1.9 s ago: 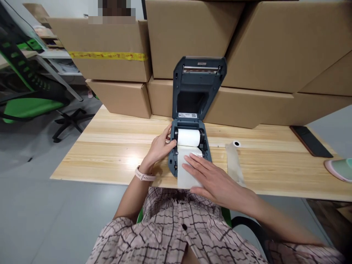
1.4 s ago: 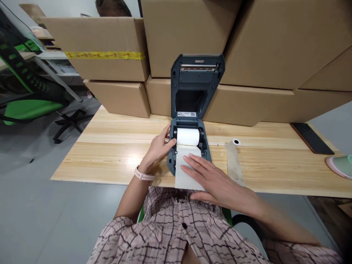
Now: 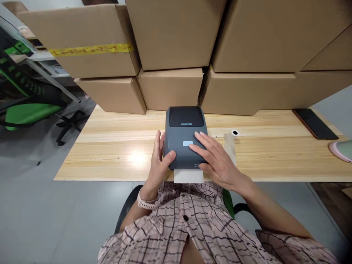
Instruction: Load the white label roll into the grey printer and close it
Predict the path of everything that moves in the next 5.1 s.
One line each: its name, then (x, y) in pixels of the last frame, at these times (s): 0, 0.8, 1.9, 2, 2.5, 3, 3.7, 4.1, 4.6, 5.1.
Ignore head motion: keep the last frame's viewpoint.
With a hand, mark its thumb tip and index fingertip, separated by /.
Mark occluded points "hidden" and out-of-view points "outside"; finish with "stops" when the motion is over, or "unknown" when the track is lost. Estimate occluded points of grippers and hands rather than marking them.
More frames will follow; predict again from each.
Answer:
grey label printer with hinged lid: (186, 138) (186, 140) (187, 137) (188, 135) (186, 114) stops
large white label roll: (188, 176) (189, 178) (189, 175) (189, 175) (189, 175) (183, 131) (226, 120) (220, 125) stops
small white paper roll with black core: (234, 134) (234, 134) (234, 134) (234, 134) (234, 134) (234, 134) (234, 134) (234, 134) (227, 141) (183, 140)
left hand: (174, 149)/(159, 130) (178, 175)/(176, 192) (166, 164)/(162, 142) (162, 157)/(162, 134) (172, 135)/(165, 113) (169, 137)/(167, 119) (169, 137)/(169, 118) (168, 137)/(169, 117) (169, 137)/(170, 118) (172, 137)/(168, 118)
right hand: (198, 166)/(189, 144) (199, 166)/(189, 144) (214, 170)/(211, 141) (218, 168)/(216, 132) (197, 69)/(217, 26) (180, 139)/(168, 118) (224, 126)/(216, 98) (229, 122)/(228, 100) (225, 148)/(212, 136) (185, 148)/(177, 143)

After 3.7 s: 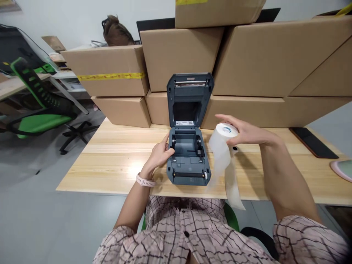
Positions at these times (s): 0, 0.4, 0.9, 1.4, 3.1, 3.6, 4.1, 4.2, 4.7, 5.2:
grey label printer with hinged lid: (187, 129) (187, 129) (187, 129) (187, 129) (189, 143) (188, 153) (188, 153) (188, 153) (188, 153) (190, 137)
small white paper roll with black core: (234, 150) (234, 150) (226, 157) (185, 154) (185, 154) (185, 154) (193, 200) stops
left hand: (171, 151)/(172, 132) (171, 151)/(172, 132) (171, 151)/(173, 132) (174, 150)/(172, 132) (155, 131)/(161, 130) (178, 159)/(164, 142) (182, 192)/(180, 214) (192, 202)/(188, 218) (172, 182)/(170, 201) (170, 139)/(167, 132)
right hand: (224, 142)/(215, 116) (229, 138)/(226, 118) (225, 164)/(212, 152) (187, 162)/(179, 156) (230, 121)/(201, 118) (204, 167)/(193, 157) (200, 173)/(192, 158) (200, 175)/(190, 160) (193, 187)/(191, 160) (206, 123)/(216, 85)

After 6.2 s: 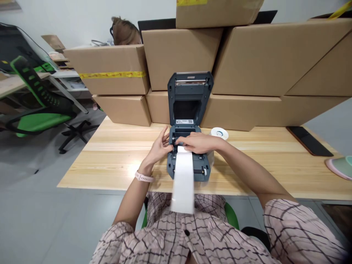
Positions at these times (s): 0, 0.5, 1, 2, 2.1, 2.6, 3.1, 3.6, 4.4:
large white label roll: (219, 135) (219, 135) (219, 135) (186, 143) stops
small white paper roll with black core: (185, 150) (241, 155) (244, 150) (240, 151) stops
left hand: (174, 147)/(166, 125) (174, 146)/(167, 126) (175, 146)/(167, 126) (174, 147)/(168, 126) (174, 147)/(168, 126) (174, 146)/(172, 127) (174, 145)/(173, 130) (174, 145)/(174, 131) (161, 130)/(164, 128)
right hand: (185, 147)/(178, 146) (244, 164)/(234, 154) (240, 153)/(234, 138) (181, 154)/(179, 140) (180, 154)/(180, 141) (191, 180)/(181, 170) (184, 190)/(180, 167) (178, 192)/(178, 168) (225, 64)/(199, 68)

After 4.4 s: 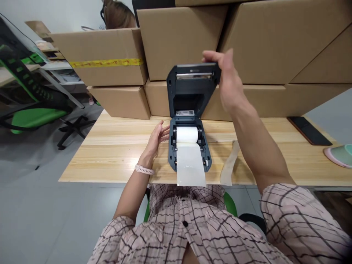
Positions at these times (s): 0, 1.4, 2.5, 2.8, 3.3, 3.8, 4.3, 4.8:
grey label printer with hinged lid: (189, 120) (190, 142) (190, 142) (193, 132) (188, 119) stops
large white label roll: (187, 135) (191, 178) (188, 135) (188, 135) (188, 135) (186, 135) (231, 117) (218, 127)
left hand: (161, 122)/(164, 120) (179, 176)/(180, 192) (171, 169)/(166, 148) (165, 140)/(160, 119) (178, 139)/(172, 120) (173, 140)/(172, 125) stops
right hand: (231, 45)/(201, 52) (203, 163)/(194, 149) (216, 166)/(211, 144) (209, 138)/(217, 106) (198, 69)/(209, 47) (182, 142)/(171, 120) (231, 128)/(219, 91) (224, 129)/(221, 110)

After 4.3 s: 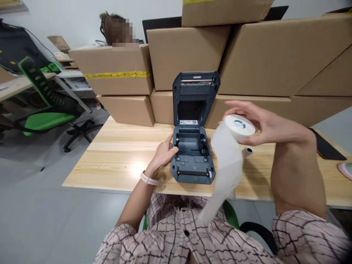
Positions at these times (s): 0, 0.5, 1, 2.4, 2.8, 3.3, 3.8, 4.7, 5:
grey label printer with hinged lid: (192, 128) (192, 128) (192, 128) (192, 128) (192, 128) (192, 128) (192, 128) (192, 151) (193, 151)
large white label roll: (235, 131) (223, 138) stops
small white paper roll with black core: (248, 152) (248, 152) (236, 156) (188, 151) (189, 151) (190, 151) (195, 197) stops
left hand: (175, 149)/(177, 133) (175, 150)/(176, 133) (176, 150)/(177, 134) (181, 147)/(177, 133) (181, 147)/(177, 133) (183, 147)/(177, 133) (184, 151)/(174, 131) (187, 160)/(171, 141) (186, 161)/(170, 142)
right hand: (236, 140)/(223, 103) (228, 140)/(225, 121) (238, 160)/(229, 147) (196, 179)/(186, 169) (204, 186)/(181, 174) (209, 188)/(184, 178) (225, 151)/(217, 126) (210, 180)/(197, 159) (209, 175)/(198, 158)

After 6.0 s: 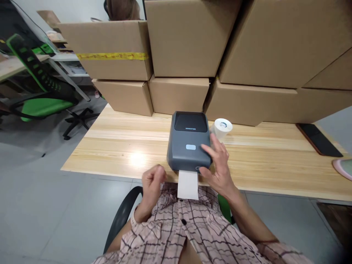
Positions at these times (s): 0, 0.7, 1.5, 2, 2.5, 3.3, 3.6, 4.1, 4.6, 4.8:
grey label printer with hinged lid: (190, 141) (192, 118) stops
large white label roll: (222, 129) (222, 129) (222, 129) (222, 129) (222, 129) (189, 131) stops
small white paper roll with black core: (188, 185) (188, 185) (187, 141) (246, 146) (243, 144) stops
left hand: (164, 164)/(166, 180) (183, 137)/(175, 116) (176, 138)/(169, 114) (176, 138)/(170, 115) (176, 138)/(172, 115) (177, 138)/(171, 115) (176, 137)/(171, 114) (177, 138)/(171, 115) (176, 139)/(174, 115) (179, 135)/(174, 116)
right hand: (200, 166)/(200, 143) (213, 101)/(226, 76) (189, 138)/(180, 135) (241, 153)/(233, 143) (239, 143)/(234, 123) (189, 142)/(182, 126) (188, 146)/(182, 131) (185, 149)/(177, 134) (192, 180)/(184, 163) (188, 191)/(182, 162)

